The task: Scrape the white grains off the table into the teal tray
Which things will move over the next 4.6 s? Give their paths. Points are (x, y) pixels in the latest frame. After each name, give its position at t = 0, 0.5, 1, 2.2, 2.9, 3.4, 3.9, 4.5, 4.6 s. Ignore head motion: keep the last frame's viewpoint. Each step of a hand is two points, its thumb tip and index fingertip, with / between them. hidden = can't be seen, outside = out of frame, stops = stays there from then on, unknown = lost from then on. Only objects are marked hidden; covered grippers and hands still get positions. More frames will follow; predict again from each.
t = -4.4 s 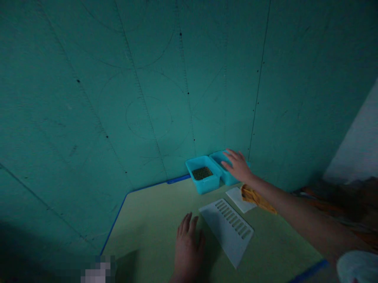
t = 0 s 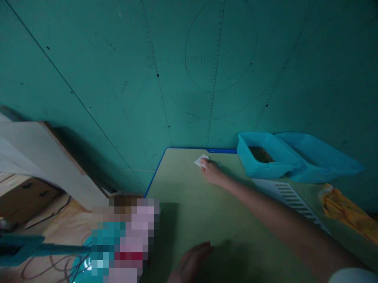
white folded tissue: (202, 161) (181, 154) (213, 258) outside outside (302, 272) (270, 212) (268, 220) (269, 216)
white slotted scraper: (289, 203) (289, 203) (289, 203) (289, 203) (291, 207) (234, 204) (220, 193) (204, 182) (204, 182)
orange cloth: (348, 212) (348, 212) (348, 212) (348, 212) (348, 212) (348, 212) (348, 212) (346, 205) (358, 211)
right hand: (199, 174)/(196, 167) (176, 167)/(173, 161) outside/(202, 264) outside outside outside/(284, 268) (265, 231)/(257, 206) (364, 208)/(358, 202) (372, 208)/(365, 203)

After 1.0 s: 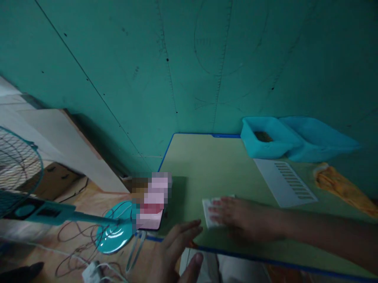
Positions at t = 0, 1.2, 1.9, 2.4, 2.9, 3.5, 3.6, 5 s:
white folded tissue: (217, 211) (230, 253) (315, 237) (288, 222) (267, 181) (265, 187) (265, 184) outside
white slotted scraper: (285, 182) (285, 182) (286, 179) (236, 178) (224, 170) (210, 160) stops
orange cloth: (343, 188) (343, 188) (343, 188) (343, 188) (343, 188) (338, 180) (349, 185) hidden
right hand: (228, 229)/(209, 215) (238, 281)/(216, 244) (318, 269)/(297, 235) (287, 249)/(275, 220) (262, 195)/(256, 178) (352, 179)/(348, 176) (360, 179)/(355, 176) unknown

